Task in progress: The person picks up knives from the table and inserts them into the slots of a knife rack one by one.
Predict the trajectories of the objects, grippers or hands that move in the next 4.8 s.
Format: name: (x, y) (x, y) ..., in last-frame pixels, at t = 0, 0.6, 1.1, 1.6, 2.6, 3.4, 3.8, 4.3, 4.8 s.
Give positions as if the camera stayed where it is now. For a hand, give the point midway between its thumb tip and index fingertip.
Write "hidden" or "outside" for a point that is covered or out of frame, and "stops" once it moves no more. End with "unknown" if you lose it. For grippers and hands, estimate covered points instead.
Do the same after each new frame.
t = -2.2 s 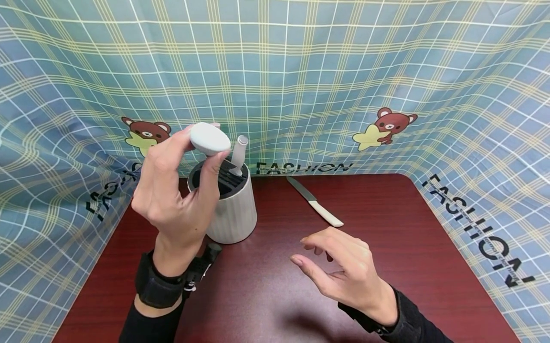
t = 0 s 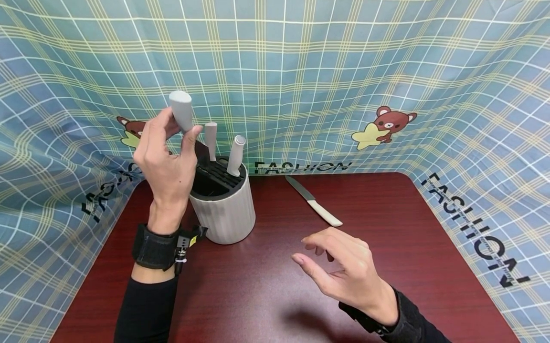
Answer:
knife with light blue handle: (186, 122) (185, 125) (178, 125) (180, 126) (189, 137) (195, 142) (196, 144) (198, 149) (198, 150)
left hand: (187, 116) (187, 120) (182, 119) (183, 121) (192, 133) (196, 143) (197, 146) (199, 151) (200, 154)

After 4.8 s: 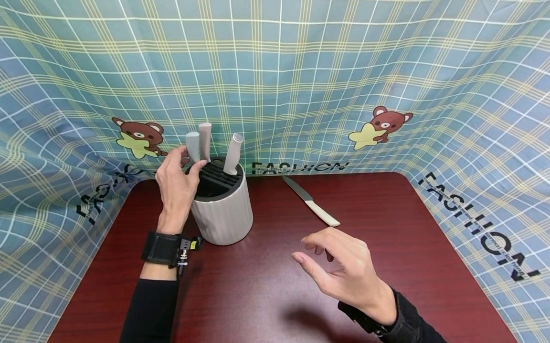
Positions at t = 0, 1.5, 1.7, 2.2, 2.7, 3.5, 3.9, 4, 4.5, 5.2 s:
left hand: (196, 154) (181, 147) (182, 150) (228, 186) (278, 231) (282, 255) (279, 257) (279, 259) (276, 259) (274, 261)
right hand: (301, 252) (303, 250) (302, 250) (301, 252) (304, 249) (319, 197) (321, 190) (321, 192) (323, 203) (324, 216)

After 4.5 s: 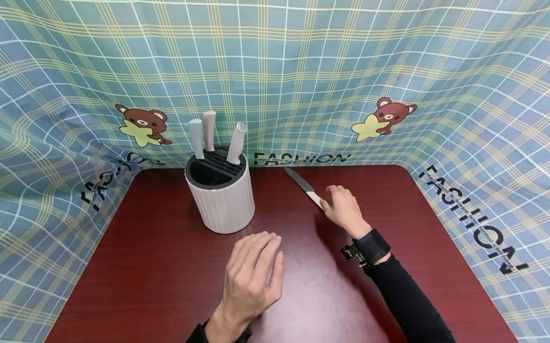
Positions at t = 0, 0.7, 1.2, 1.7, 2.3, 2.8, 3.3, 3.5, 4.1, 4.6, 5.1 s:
knife with cream handle: (312, 194) (311, 194) (311, 194) (310, 192) (311, 187) (310, 180) (309, 175) (309, 175) (312, 174) stops
right hand: (325, 195) (326, 208) (326, 209) (329, 208) (329, 204) (327, 192) (328, 185) (328, 183) (329, 183) (329, 180) (330, 175)

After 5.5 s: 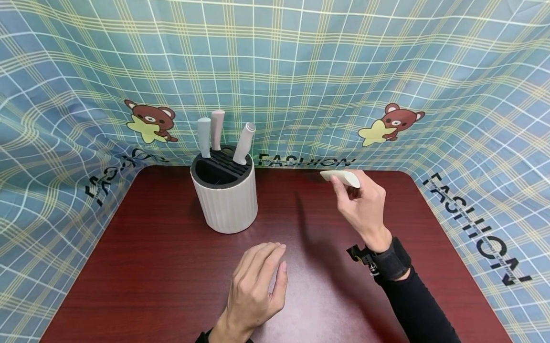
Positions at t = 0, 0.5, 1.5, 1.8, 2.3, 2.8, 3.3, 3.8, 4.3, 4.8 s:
knife with cream handle: (327, 174) (325, 183) (313, 215) (305, 227) (295, 245) (291, 258) (290, 266) (289, 267) (290, 264) (273, 246)
left hand: (283, 256) (286, 256) (289, 258) (288, 259) (287, 258) (288, 266) (285, 270) (287, 267) (285, 261) (273, 239)
right hand: (337, 177) (333, 184) (318, 223) (309, 237) (300, 256) (295, 267) (293, 271) (288, 270) (291, 272) (305, 266)

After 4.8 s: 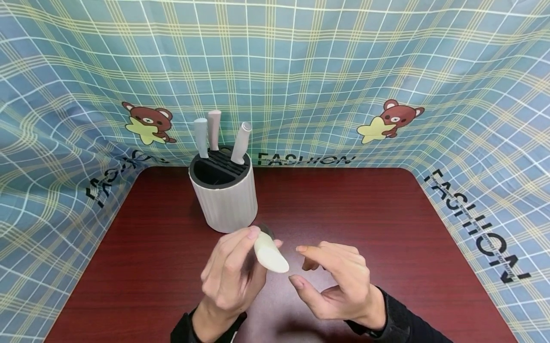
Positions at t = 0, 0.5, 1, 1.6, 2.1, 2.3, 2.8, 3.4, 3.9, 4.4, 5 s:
knife with cream handle: (266, 248) (247, 225) (228, 183) (223, 123) (216, 117) (216, 120) (215, 122) (216, 124) (216, 126) (218, 133) (223, 139)
left hand: (266, 241) (249, 221) (224, 172) (224, 117) (220, 109) (219, 111) (218, 114) (217, 114) (218, 116) (219, 126) (225, 135)
right hand: (298, 267) (303, 263) (305, 261) (305, 259) stops

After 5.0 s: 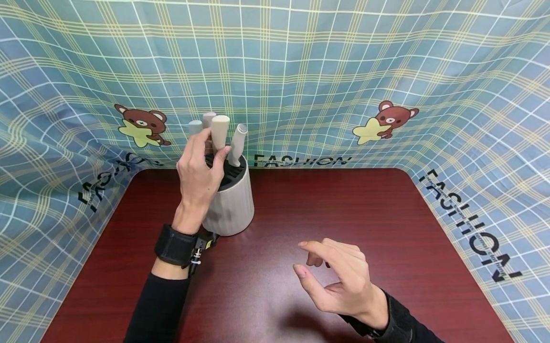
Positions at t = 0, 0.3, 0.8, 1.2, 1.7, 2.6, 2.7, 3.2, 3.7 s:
knife with cream handle: (218, 141) (220, 145) (221, 147) (223, 149) (225, 151) (229, 156) stops
left hand: (220, 138) (222, 142) (224, 145) (225, 148) (227, 151) (229, 156) (230, 157) unknown

